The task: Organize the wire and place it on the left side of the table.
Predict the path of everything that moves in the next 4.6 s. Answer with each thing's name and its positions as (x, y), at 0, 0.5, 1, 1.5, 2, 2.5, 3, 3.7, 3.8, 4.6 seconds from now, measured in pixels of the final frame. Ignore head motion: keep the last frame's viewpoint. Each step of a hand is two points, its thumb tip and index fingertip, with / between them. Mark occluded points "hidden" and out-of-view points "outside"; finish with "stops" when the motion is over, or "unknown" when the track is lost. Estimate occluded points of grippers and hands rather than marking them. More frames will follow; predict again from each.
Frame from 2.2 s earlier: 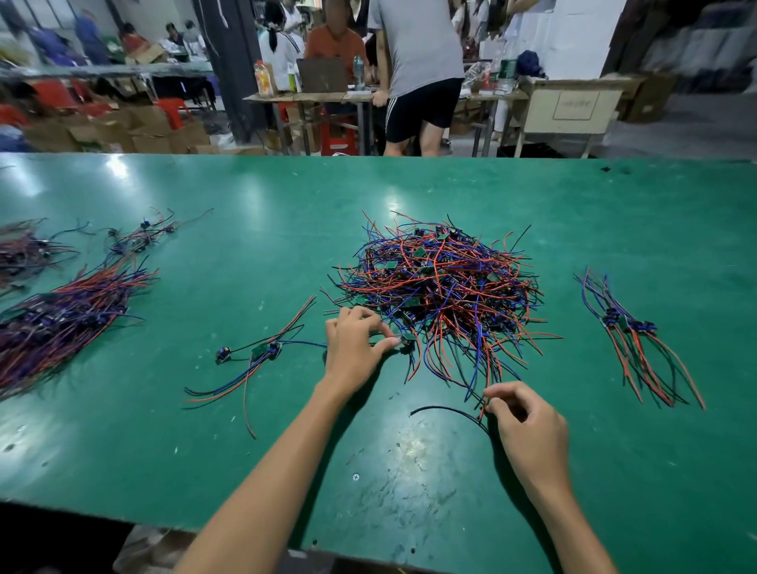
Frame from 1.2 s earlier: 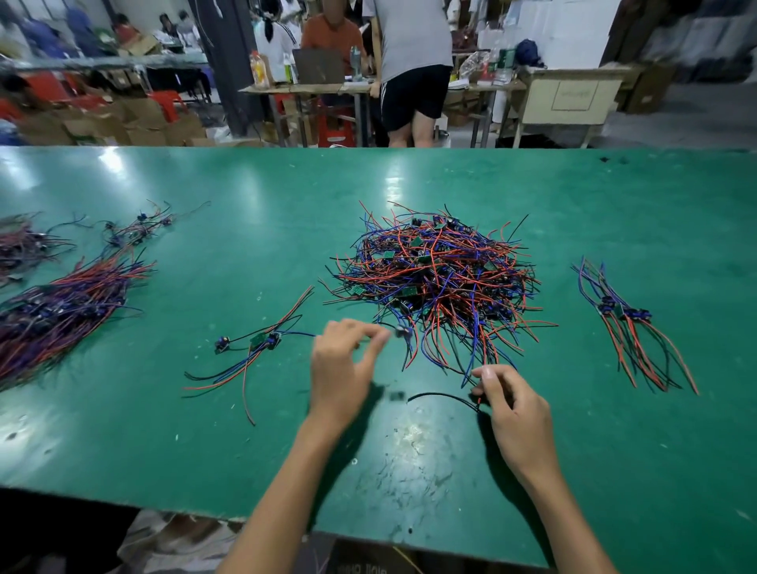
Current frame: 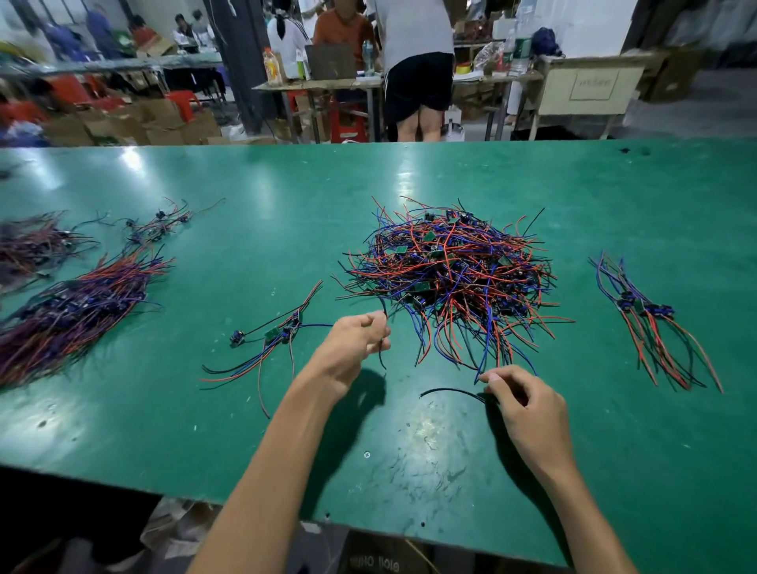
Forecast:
small circuit board with red, black and blue wires: (380, 335) (283, 330) stops
small circuit board with red, black and blue wires: (488, 396) (502, 397) (483, 396) (482, 399) (490, 404) (481, 393) (544, 392) (542, 382) (558, 384) (547, 358)
left hand: (390, 316)/(394, 328) (330, 325)/(332, 310) (458, 387)/(458, 384) (457, 390)/(469, 365) (468, 394)/(465, 352) (469, 398)/(472, 388) (463, 391)/(457, 384) (470, 397)/(456, 401) (468, 396)/(455, 401) (438, 368)/(443, 377)
right hand: (491, 377)/(482, 383) (497, 385)/(501, 389) (471, 391)/(479, 389) (477, 394)/(482, 397) (477, 400)/(476, 396) (503, 401)/(495, 389) (540, 380)/(548, 378) (539, 373)/(541, 378) (568, 379)/(561, 380) (539, 340)/(528, 345)

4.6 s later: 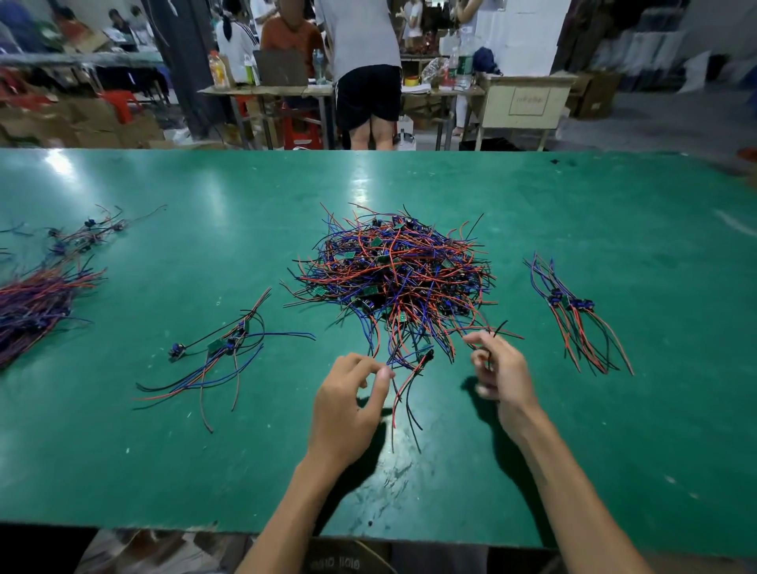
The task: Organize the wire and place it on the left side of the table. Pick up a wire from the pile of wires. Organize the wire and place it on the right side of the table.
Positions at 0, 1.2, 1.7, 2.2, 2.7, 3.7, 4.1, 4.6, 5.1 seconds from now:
small circuit board with red, black and blue wires: (427, 356) (427, 356) (467, 346) (440, 364) (416, 373) (418, 370) (414, 381) (413, 376) (400, 373)
left hand: (384, 368)/(390, 377) (404, 369)/(386, 373) (369, 354)/(374, 356) (422, 373)/(422, 359) (410, 372)/(406, 372) (348, 357)/(328, 357) (369, 331)/(355, 321) (421, 360)/(432, 368) (417, 363)/(425, 374)
right hand: (478, 336)/(468, 341) (458, 350)/(456, 332) (467, 345)/(462, 341) (446, 354)/(447, 355) (443, 362)/(419, 354) (445, 359)/(433, 351) (427, 350)/(429, 338) (437, 340)/(430, 352) (427, 350)/(406, 351)

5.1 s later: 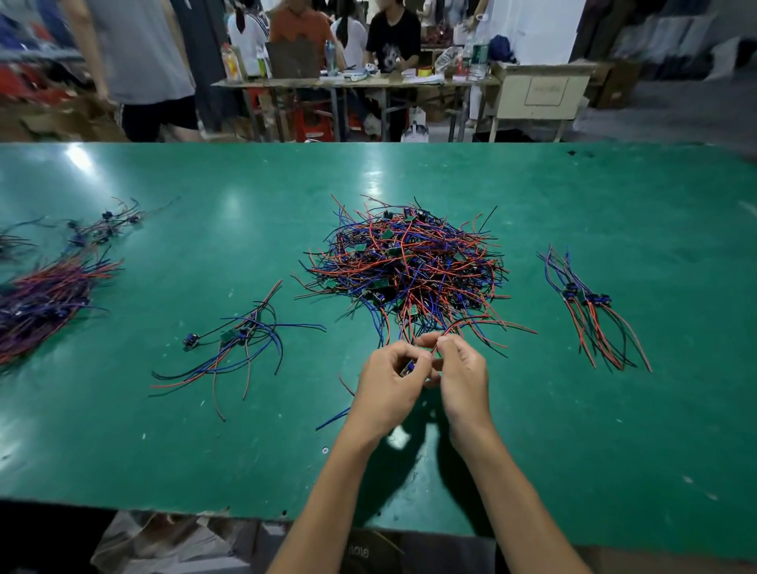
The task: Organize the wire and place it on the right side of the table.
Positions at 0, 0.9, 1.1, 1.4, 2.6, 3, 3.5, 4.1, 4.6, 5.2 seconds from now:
small circuit board with red, black and blue wires: (410, 366) (402, 308) (396, 321) (417, 344) (427, 385) (423, 391) (416, 394) (408, 394) (430, 375) (441, 358)
left hand: (428, 356)/(436, 367) (394, 284)/(410, 285) (388, 296)/(401, 303) (407, 330)/(407, 331) (430, 362)/(442, 370) (426, 361)/(440, 366) (424, 376)/(433, 403) (424, 371)/(433, 382) (405, 380)/(415, 373) (404, 369)/(419, 353)
right hand: (438, 344)/(417, 344) (405, 356)/(408, 338) (418, 353)/(417, 342) (444, 337)/(438, 343) (436, 355)/(428, 348) (429, 353)/(413, 353) (436, 336)/(416, 337) (470, 315)/(450, 311) (480, 327)/(478, 322) (504, 334)/(510, 317)

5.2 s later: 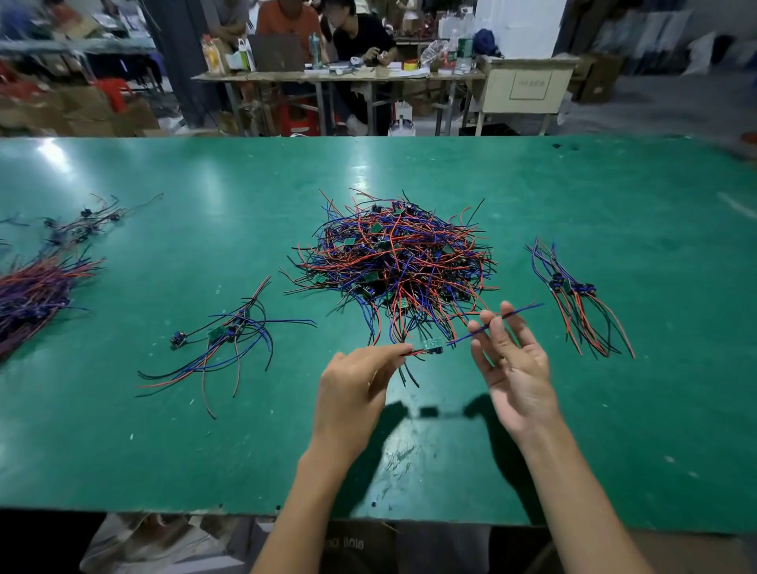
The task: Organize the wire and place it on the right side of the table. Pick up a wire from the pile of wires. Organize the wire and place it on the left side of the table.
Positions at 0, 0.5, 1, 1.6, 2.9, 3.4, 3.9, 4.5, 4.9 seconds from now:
small circuit board with red, black and blue wires: (433, 348) (572, 285) (553, 279) stops
small circuit board with red, black and blue wires: hidden hidden (468, 319) (441, 342) (362, 367) (365, 369) (365, 379) (375, 384) (237, 318)
small circuit board with red, black and blue wires: hidden hidden hidden hidden (427, 321) (430, 331) (394, 349) (398, 364) (434, 357)
left hand: (396, 361)/(410, 345) (343, 343)/(360, 344) (346, 344)/(362, 345) (424, 339)/(444, 345) (374, 348)/(387, 355) (370, 351)/(386, 354) (383, 345)/(400, 366) (400, 367)/(414, 385) (261, 316)/(253, 315)
right hand: (494, 324)/(499, 306) (550, 247)/(559, 238) (464, 325)/(471, 313) (455, 341)/(440, 345) (451, 352)/(471, 379) (461, 348)/(458, 363) (393, 430)/(406, 430) (405, 352)/(396, 356) (435, 341)/(428, 342)

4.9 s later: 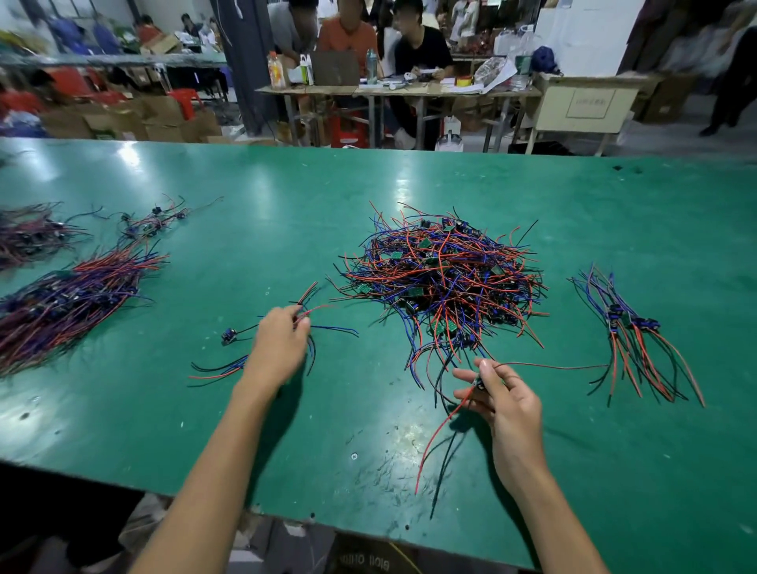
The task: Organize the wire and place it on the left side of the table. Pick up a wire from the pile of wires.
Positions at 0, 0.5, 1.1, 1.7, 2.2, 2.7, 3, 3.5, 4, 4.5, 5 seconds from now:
small circuit board with red, black and blue wires: (287, 322) (276, 333) hidden hidden hidden hidden hidden hidden hidden hidden hidden
small circuit board with red, black and blue wires: (481, 382) (485, 373) (313, 304) (294, 336) stops
small circuit board with red, black and blue wires: hidden hidden hidden (442, 381) (432, 381) (426, 389) (426, 375) (438, 370) (458, 367) (457, 369) (464, 375)
left hand: (308, 321)/(300, 319) (476, 394)/(479, 379) (305, 323)/(312, 313) (456, 372)/(447, 372) (439, 372)/(435, 355) (421, 370)/(433, 348) (430, 401)/(440, 346) (465, 372)/(440, 335) (482, 377)/(462, 336) (481, 380)/(461, 348) (486, 388)/(469, 360)
right hand: (481, 364)/(473, 365) (490, 353)/(475, 348) (468, 373)/(463, 371) (467, 388)/(466, 392) (481, 385)/(477, 387) (442, 410)/(444, 410) (496, 387)/(492, 382) (521, 375)/(514, 363) (504, 372)/(493, 399) (544, 365)/(510, 397) (489, 359)/(459, 348)

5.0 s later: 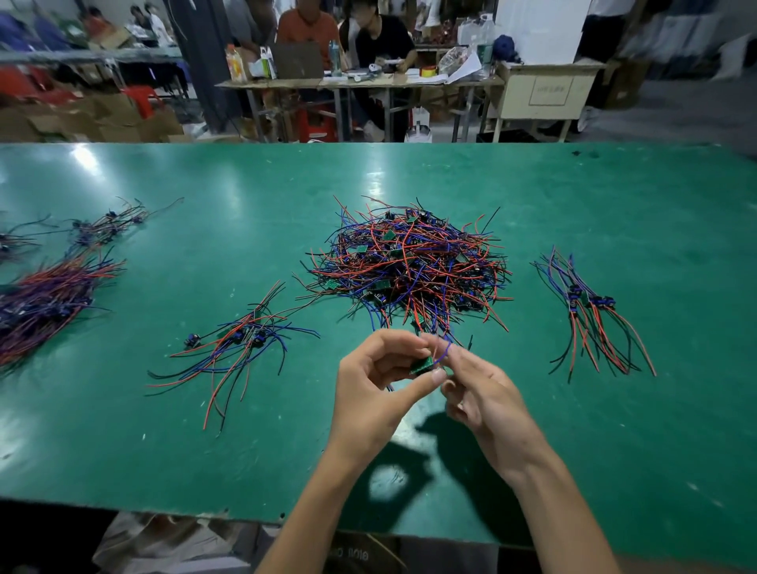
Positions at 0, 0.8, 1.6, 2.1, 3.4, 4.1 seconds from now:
small circuit board with red, black and blue wires: (420, 365) (388, 384) (229, 346) stops
small circuit board with red, black and blue wires: (430, 342) (430, 342) (430, 342) (428, 352) (407, 382) (409, 364)
left hand: (445, 375)/(427, 349) (398, 360)/(409, 362) (371, 362)/(380, 362) (400, 378)/(400, 385) (409, 360)/(413, 370) (454, 398)/(443, 399)
right hand: (447, 347)/(420, 338) (413, 345)/(407, 349) (391, 396)/(380, 386) (444, 397)/(448, 389) (454, 382)/(452, 369) (456, 380)/(447, 376)

